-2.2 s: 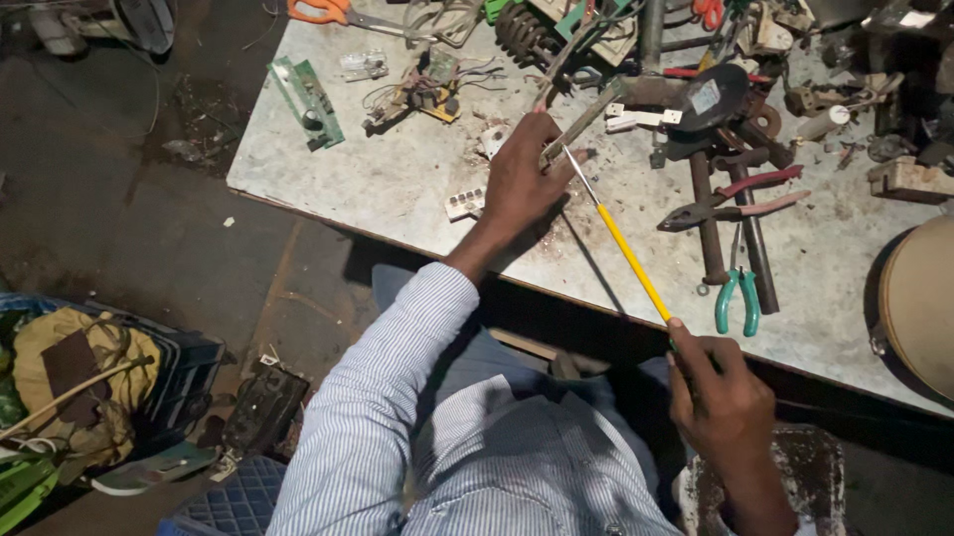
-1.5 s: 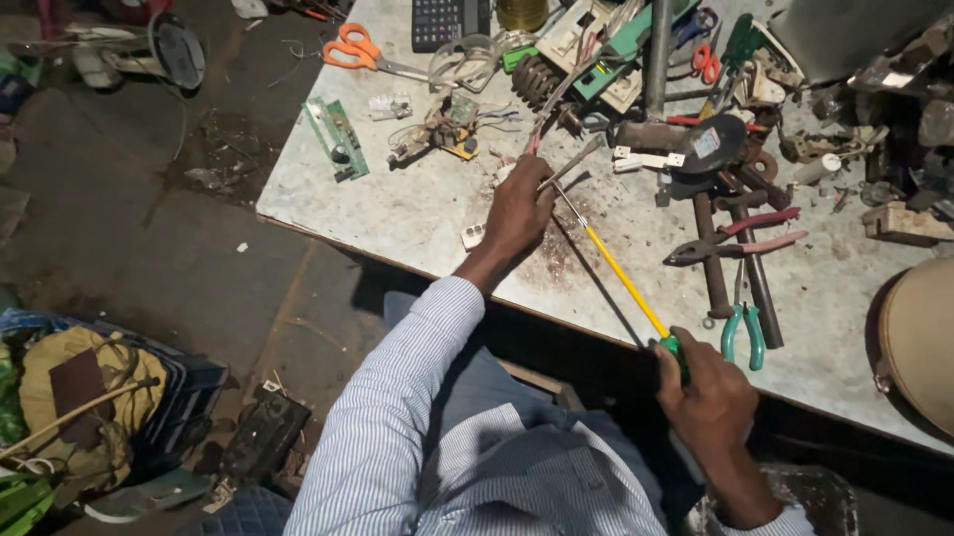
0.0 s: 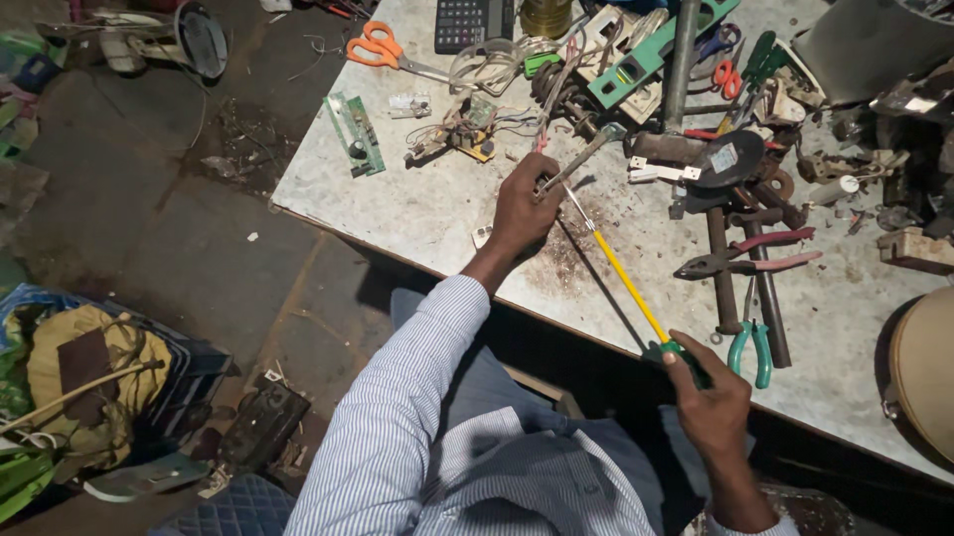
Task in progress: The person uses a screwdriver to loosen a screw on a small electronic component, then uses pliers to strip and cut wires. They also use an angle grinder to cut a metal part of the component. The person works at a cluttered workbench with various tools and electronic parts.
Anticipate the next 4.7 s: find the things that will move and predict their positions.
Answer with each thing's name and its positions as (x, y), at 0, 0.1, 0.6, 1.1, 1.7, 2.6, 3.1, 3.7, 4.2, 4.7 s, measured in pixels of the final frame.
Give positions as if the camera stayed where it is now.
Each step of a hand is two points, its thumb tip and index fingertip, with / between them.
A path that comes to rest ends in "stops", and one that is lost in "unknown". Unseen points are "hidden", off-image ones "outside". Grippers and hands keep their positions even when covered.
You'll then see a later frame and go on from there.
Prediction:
yellow screwdriver with green handle: (629, 284) (630, 284) (633, 276) (646, 271) (653, 268) (652, 260) (658, 256) (671, 263) (655, 251) (655, 251)
red and pink handled pliers: (735, 258) (735, 258) (735, 258) (735, 258) (735, 258) (735, 258) (735, 258) (735, 258) (744, 257) (771, 234)
narrow circuit board with red and black wires: (575, 162) (577, 162) (574, 164) (573, 165) (574, 165) (570, 162) (571, 161) (600, 173) (634, 205) (626, 198)
left hand: (564, 185)/(555, 175) (562, 185)/(554, 176) (561, 186)/(555, 176) (559, 187)/(553, 176) (559, 187)/(555, 176) (559, 184)/(553, 173) (559, 184)/(554, 170) (589, 217)/(577, 173) (621, 273)/(609, 198) (625, 276)/(591, 185)
right hand: (669, 357)/(678, 334) (672, 355)/(680, 333) (675, 357)/(688, 336) (704, 342)/(726, 316) (706, 340)/(723, 316) (710, 340)/(725, 321) (717, 347)/(724, 320) (690, 321)/(706, 304) (778, 265)/(759, 235) (766, 262)/(784, 251)

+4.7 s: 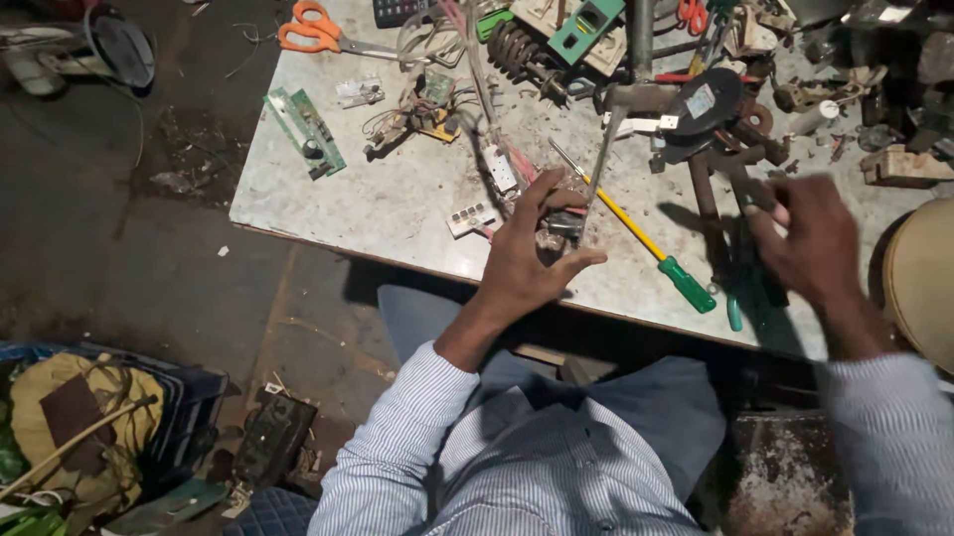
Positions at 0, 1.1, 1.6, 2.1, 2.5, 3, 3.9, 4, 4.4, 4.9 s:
red and pink handled pliers: (753, 191) (723, 229) (606, 275) (538, 239) (527, 225) (563, 251) (572, 314) (573, 312) (625, 236) (587, 251)
narrow circuit board with red and black wires: (593, 176) (543, 194) (455, 145) (448, 190) (460, 190) (491, 205) (522, 224) (519, 220) (584, 173) (574, 188)
left hand: (603, 259)/(554, 168) (585, 220)/(556, 175) (472, 153)/(468, 107) (380, 146)/(417, 133) (416, 183)/(457, 164) (493, 206)/(514, 176) (509, 223)/(546, 226) (505, 221)/(545, 224) (569, 196)/(562, 123) (540, 141)/(540, 164)
right hand: (749, 213)/(767, 198) (691, 262)/(706, 245) (596, 295)/(583, 291) (558, 267)/(548, 230) (568, 264)/(550, 215) (561, 282)/(568, 253) (555, 366)/(560, 351) (554, 362)/(560, 352) (637, 268)/(641, 241) (594, 291)/(601, 258)

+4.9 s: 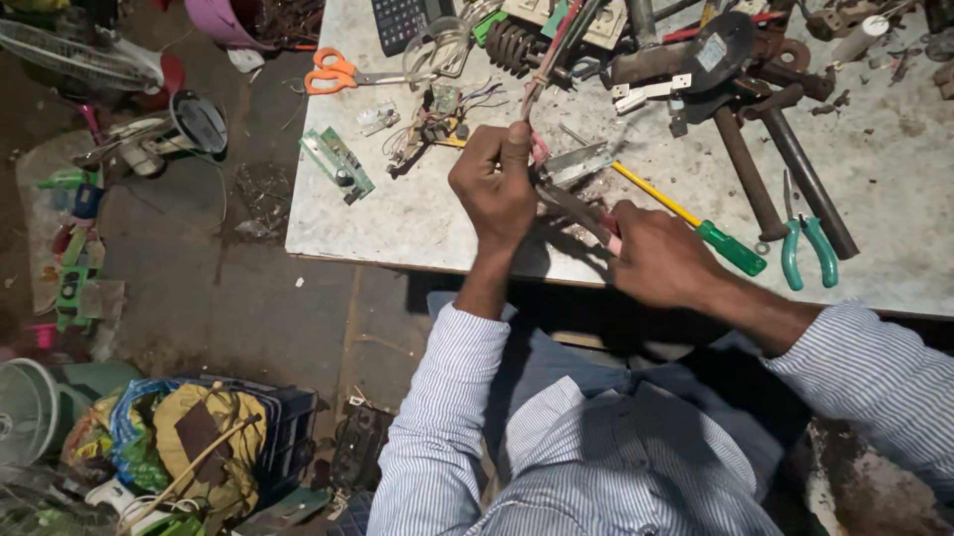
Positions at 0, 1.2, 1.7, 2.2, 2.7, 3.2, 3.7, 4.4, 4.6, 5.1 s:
red and pink handled pliers: (593, 223) (605, 259) (633, 258) (626, 189) (621, 177) (622, 190) (631, 253) (604, 265) (617, 256) (679, 270)
narrow circuit board with red and black wires: (566, 164) (557, 184) (573, 207) (549, 162) (541, 158) (548, 165) (577, 189) (532, 198) (527, 209) (488, 188)
left hand: (522, 126)/(530, 147) (529, 215)/(579, 171) (568, 231)/(578, 222) (562, 186)/(570, 203) (559, 178)/(566, 195) (561, 184)/(567, 193) (548, 207)/(568, 226) (539, 219)/(549, 195) (529, 229)/(542, 203) (458, 179)/(501, 160)
right hand: (617, 262)/(621, 228) (605, 312)/(605, 303) (628, 308)/(643, 304) (646, 227)/(644, 198) (647, 210)/(636, 177) (637, 227)/(634, 198) (628, 311)/(636, 308) (611, 317)/(599, 295) (644, 298)/(619, 245) (682, 311)/(665, 290)

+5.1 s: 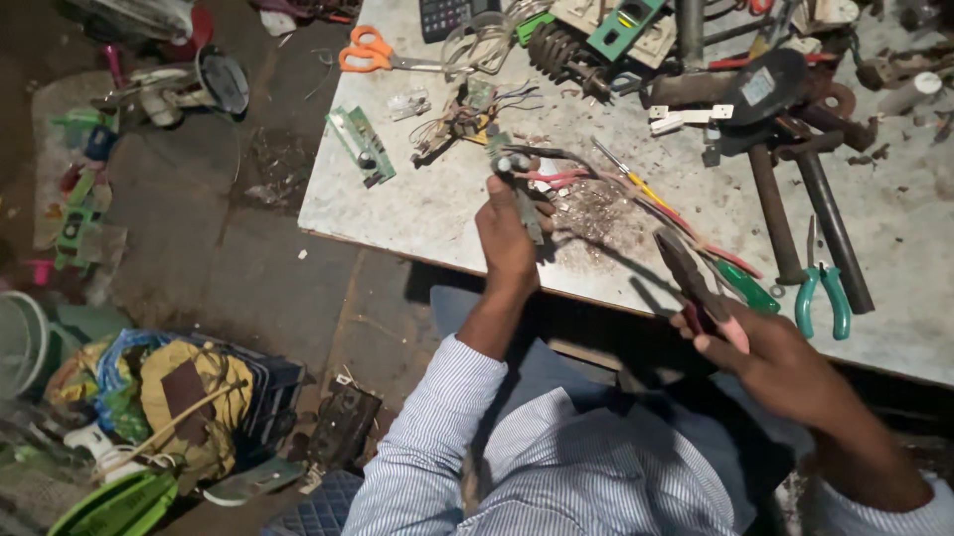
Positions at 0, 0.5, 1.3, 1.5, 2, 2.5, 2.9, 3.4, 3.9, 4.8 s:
red and pink handled pliers: (701, 299) (722, 296) (706, 395) (749, 422) (774, 396) (747, 389) (747, 398) (750, 307) (696, 273) (627, 318)
narrow circuit board with red and black wires: (519, 191) (544, 242) (554, 258) (551, 251) (552, 261) (599, 301) (638, 310) (582, 216) (585, 220) (588, 241)
left hand: (491, 179)/(535, 164) (518, 205)/(563, 210) (531, 236)/(571, 244) (534, 249)/(576, 247) (532, 263)/(573, 249) (597, 321)/(602, 279) (628, 338)/(630, 280) (561, 216)/(572, 203) (564, 221)/(577, 229) (588, 266)/(585, 234)
right hand: (697, 341)/(683, 317) (722, 348)/(695, 331) (716, 443)/(699, 434) (753, 466)/(725, 446) (767, 451)/(758, 436) (755, 439)/(735, 415) (764, 454)/(751, 440) (758, 355)/(741, 318) (713, 315)/(693, 287) (630, 353)/(614, 357)

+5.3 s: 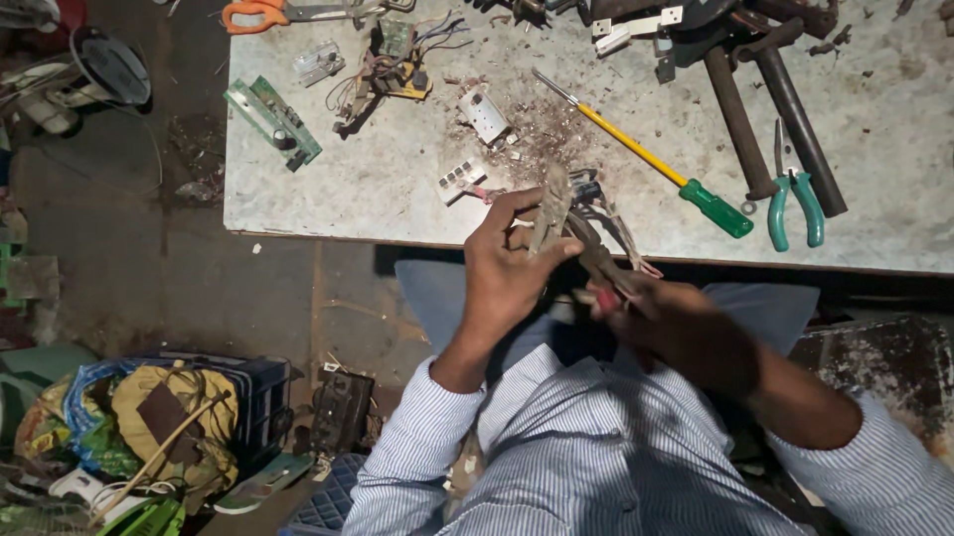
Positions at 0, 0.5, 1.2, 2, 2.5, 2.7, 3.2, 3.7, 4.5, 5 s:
red and pink handled pliers: (604, 272) (609, 264) (612, 262) (573, 260) (570, 262) (572, 267) (574, 267) (571, 274) (529, 276) (536, 282)
teal needle-nose pliers: (792, 189) (792, 189) (792, 189) (837, 194) (646, 249) (647, 249) (652, 252) (656, 266) (699, 278) (684, 270)
narrow circuit board with red and black wires: (552, 210) (562, 199) (577, 211) (544, 188) (542, 188) (548, 190) (568, 205) (568, 217) (583, 244) (572, 229)
left hand: (575, 243)/(548, 196) (566, 239)/(510, 193) (604, 258)/(641, 251) (584, 279)/(597, 265) (589, 296)/(591, 273) (594, 300)/(593, 278) (606, 306)/(594, 288) (602, 326)/(585, 303) (547, 294)/(563, 258) (550, 325)/(540, 310)
right hand: (615, 319)/(599, 310) (610, 305)/(579, 298) (614, 310)/(612, 294) (838, 213)/(825, 208) (634, 276)/(635, 264) (637, 267)/(633, 247) (643, 269)/(640, 244) (639, 294)/(636, 285) (684, 308)/(715, 330) (675, 295)/(652, 305)

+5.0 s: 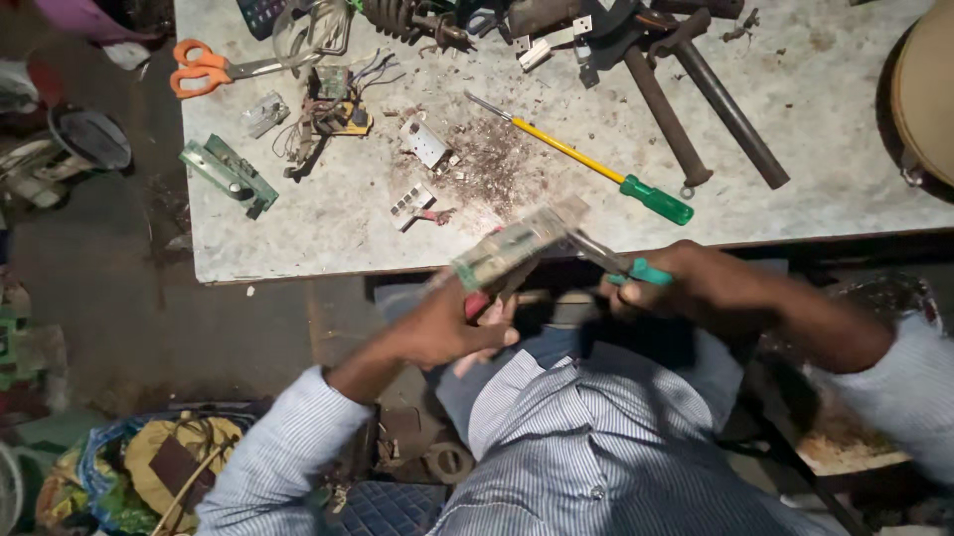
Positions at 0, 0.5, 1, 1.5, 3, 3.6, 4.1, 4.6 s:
red and pink handled pliers: (492, 299) (504, 285) (518, 284) (518, 282) (513, 266) (502, 237) (505, 241) (583, 250)
teal needle-nose pliers: (630, 268) (635, 198) (612, 167) (611, 186) (605, 152) (621, 141) (680, 135) (680, 121)
narrow circuit board with red and black wires: (519, 243) (488, 208) (497, 205) (510, 211) (514, 167) (540, 159) stops
left hand: (510, 339)/(499, 326) (506, 304)/(527, 291) (517, 307)/(541, 294) (548, 313)/(540, 307) (515, 279)/(541, 268) (503, 256)/(524, 236) (508, 265)/(524, 247) (598, 296)/(593, 240)
right hand: (625, 293)/(610, 305) (659, 224)/(649, 183) (657, 158)/(638, 119) (654, 176)/(657, 159) (635, 174)/(639, 140) (657, 136)/(645, 116) (699, 147)/(707, 113) (576, 334)/(559, 306)

